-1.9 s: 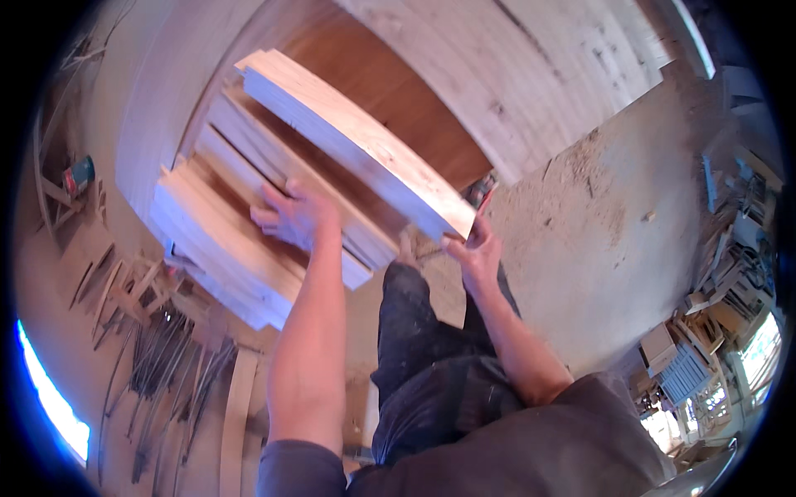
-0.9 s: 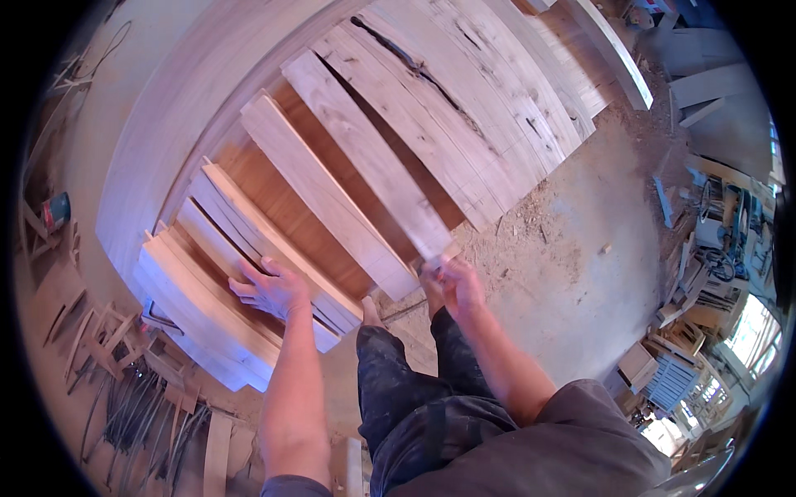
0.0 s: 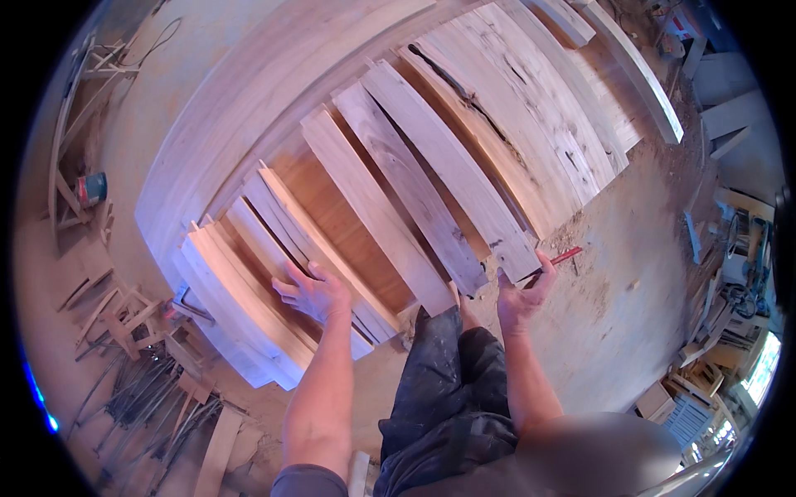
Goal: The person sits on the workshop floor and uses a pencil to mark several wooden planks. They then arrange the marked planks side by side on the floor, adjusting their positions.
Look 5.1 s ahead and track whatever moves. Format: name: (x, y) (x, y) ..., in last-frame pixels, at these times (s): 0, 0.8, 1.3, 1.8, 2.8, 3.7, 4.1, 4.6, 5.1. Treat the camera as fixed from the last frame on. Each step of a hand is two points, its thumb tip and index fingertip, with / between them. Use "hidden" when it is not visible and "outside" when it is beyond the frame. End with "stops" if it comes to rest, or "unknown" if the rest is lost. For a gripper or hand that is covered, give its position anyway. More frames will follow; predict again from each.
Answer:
red carpenter's pencil: (557, 261) (564, 279) (555, 260) (563, 271) (560, 219) (580, 231) (581, 225) (590, 234) (600, 243)
knotty tenoned plank: (454, 168) (444, 176) (449, 178) (459, 187) (369, 194) stops
pale tenoned plank with wavy grain: (504, 118) (504, 118) (504, 118) (504, 118) (504, 118) (511, 130) (516, 123) (510, 123) (536, 146)
left hand: (312, 264)/(285, 263) (306, 266)/(279, 265) (302, 266)/(276, 265) (404, 229)/(365, 214) (404, 199)/(373, 212) (405, 201)/(366, 215) (404, 203)/(367, 217) (408, 204)/(369, 215) (409, 201)/(356, 207)
right hand: (505, 267)/(534, 253) (522, 270)/(537, 265) (495, 279)/(536, 258) (507, 302)/(538, 277) (560, 208)/(558, 206) (533, 243)/(565, 227) (545, 236)/(564, 221) (568, 226)/(539, 233) (573, 262)/(577, 240)

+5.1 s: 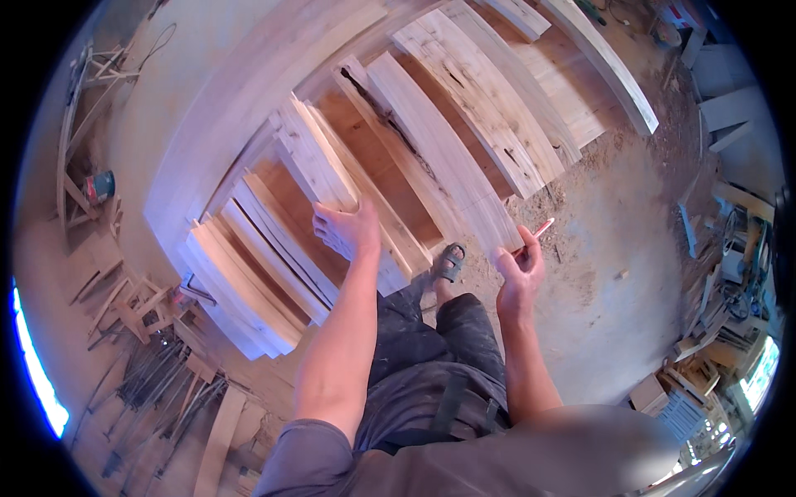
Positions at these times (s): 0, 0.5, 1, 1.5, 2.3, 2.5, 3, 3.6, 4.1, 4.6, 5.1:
red carpenter's pencil: (535, 236) (532, 319) (504, 311) (460, 278) (434, 256) (428, 255) (434, 262) (495, 265) (481, 276) (524, 197) (490, 173)
knotty tenoned plank: (336, 193) (351, 189) (351, 189) (351, 189) (351, 189) (351, 189) (343, 189) (323, 230) (369, 204) (399, 218) (382, 242)
pale tenoned plank with wavy grain: (448, 152) (458, 207) (360, 219) (303, 240) (301, 216) (316, 209) (309, 206) (296, 238) (340, 195) (370, 198) (370, 201)
left hand: (362, 199)/(319, 204) (437, 196)/(453, 190) (335, 222)/(371, 218) (279, 244)/(311, 218) (299, 220)/(297, 225) (330, 221)/(307, 225) (366, 206)/(306, 206) (295, 255)/(310, 219) (352, 248)/(324, 196) (360, 260)/(346, 210) (290, 270)/(271, 283)
right hand: (501, 253)/(515, 232) (479, 326)/(504, 310) (477, 335)/(491, 306) (444, 310)/(445, 290) (423, 294)/(421, 272) (416, 293)/(416, 268) (416, 296)/(421, 267) (470, 300)/(472, 282) (464, 302)/(466, 286) (488, 224)/(499, 197) (470, 188)/(475, 166)

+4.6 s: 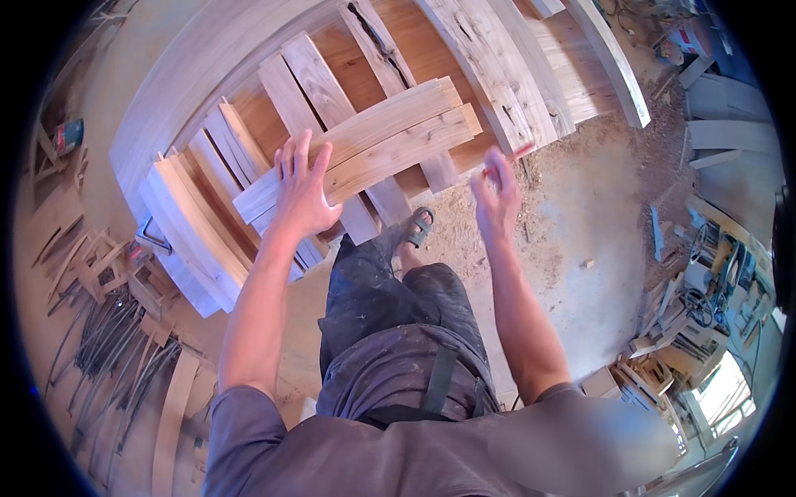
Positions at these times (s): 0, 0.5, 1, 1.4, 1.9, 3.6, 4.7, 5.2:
red carpenter's pencil: (515, 155) (484, 125) (501, 159) (488, 112) (449, 134) (410, 142) (429, 129) (435, 125)
knotty tenoned plank: (379, 162) (358, 185) (359, 197) (348, 179) stops
left hand: (332, 203)/(325, 145) (253, 212)/(230, 229) (270, 245)/(248, 243) (262, 221)/(231, 227) (323, 194)/(268, 162) (352, 197)/(332, 144) stops
right hand: (475, 177)/(488, 153) (460, 137)/(469, 116) (480, 163)/(497, 140) (466, 121)/(484, 98) (423, 135)/(430, 125) (408, 131)/(395, 124) (421, 123)/(415, 115) (426, 120)/(419, 120)

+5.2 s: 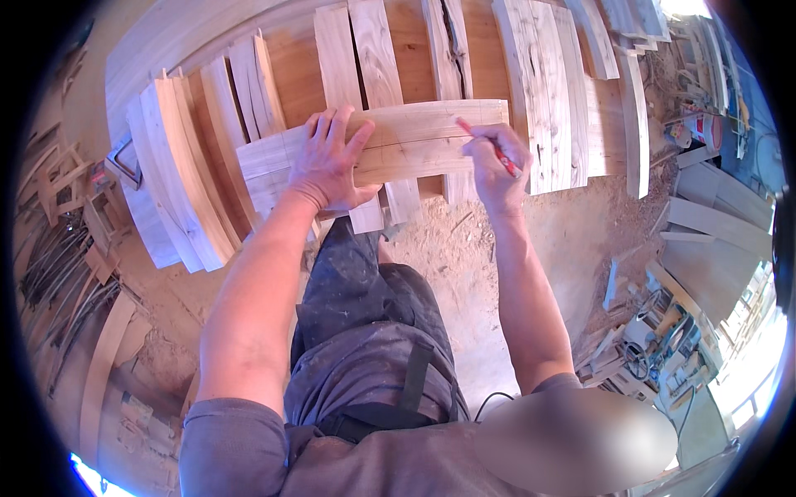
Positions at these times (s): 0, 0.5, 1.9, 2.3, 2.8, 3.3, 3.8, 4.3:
red carpenter's pencil: (488, 147) (484, 158) (482, 220) (503, 171) (513, 202) (510, 209) (533, 206) (539, 219)
knotty tenoned plank: (379, 162) (380, 163) (378, 163) (379, 160) (385, 188) (381, 198) (379, 206) (368, 206)
left hand: (367, 184)/(372, 124) (367, 184)/(372, 125) (368, 184)/(372, 128) (374, 183)/(377, 130) (321, 216)/(287, 183) (295, 226)/(261, 188) (280, 230)/(258, 214) (272, 220)/(244, 215)
right hand: (482, 139)/(474, 135) (478, 149)/(472, 146) (481, 209)/(476, 212) (515, 134)/(505, 134) (511, 182)/(511, 156) (507, 192)/(506, 162) (539, 189)/(530, 167) (524, 209)/(527, 177)

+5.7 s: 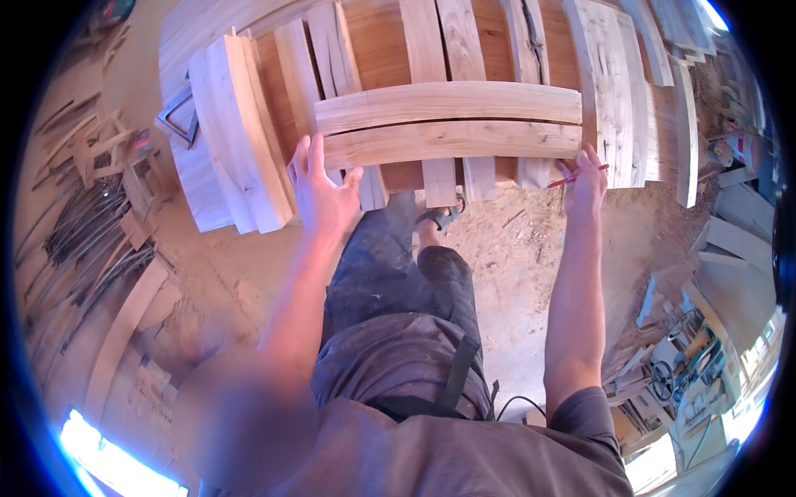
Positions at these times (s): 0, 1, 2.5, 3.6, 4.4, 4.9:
red carpenter's pencil: (577, 176) (506, 246) (512, 259) (551, 225) (572, 196) (564, 196)
knotty tenoned plank: (448, 140) (456, 178) (200, 191) (231, 126) stops
pale tenoned plank with wavy grain: (448, 102) (436, 155) (193, 189) hidden hidden hidden
tenoned plank with knots and short dark splits: (597, 87) (597, 87) (597, 87) (597, 87) (580, 92) (572, 95)
left hand: (357, 171)/(319, 134) (432, 201)/(449, 162) (218, 184)/(193, 179) (255, 121)/(214, 103) (464, 78)/(442, 45) (459, 79)/(440, 45)
right hand: (581, 154)/(582, 144) (518, 220)/(511, 209) (515, 232)/(510, 223) (578, 198)/(571, 196) (556, 179)/(575, 181) (545, 178)/(573, 182)

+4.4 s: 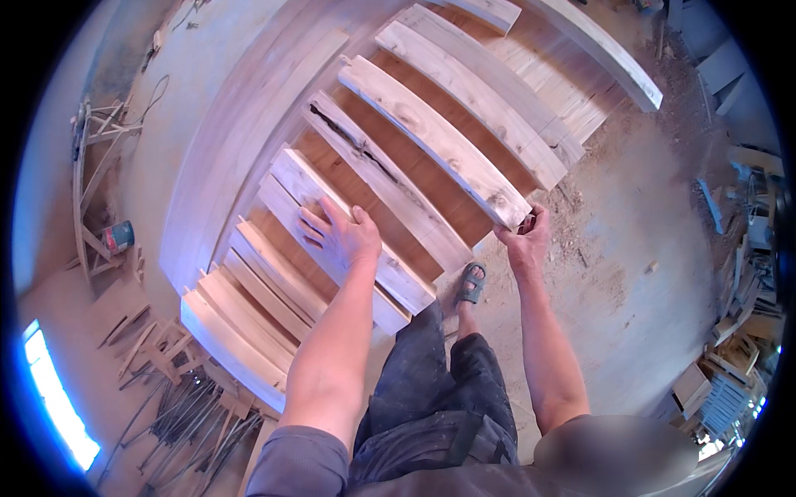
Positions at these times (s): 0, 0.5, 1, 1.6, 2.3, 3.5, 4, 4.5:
red carpenter's pencil: (527, 224) (519, 231) (514, 253) (511, 266) (515, 262) (512, 253) (533, 261) (554, 214)
tenoned plank with knots and short dark splits: (435, 139) (435, 147) (448, 132) (441, 138) (444, 133) (421, 154) (426, 147) (426, 147)
right hand: (499, 223)/(522, 205) (490, 230)/(519, 209) (528, 208)/(517, 216) (526, 216)/(503, 229) (534, 209)/(502, 231) (482, 251)/(506, 235) (536, 219)/(530, 222) (547, 179)/(548, 182)

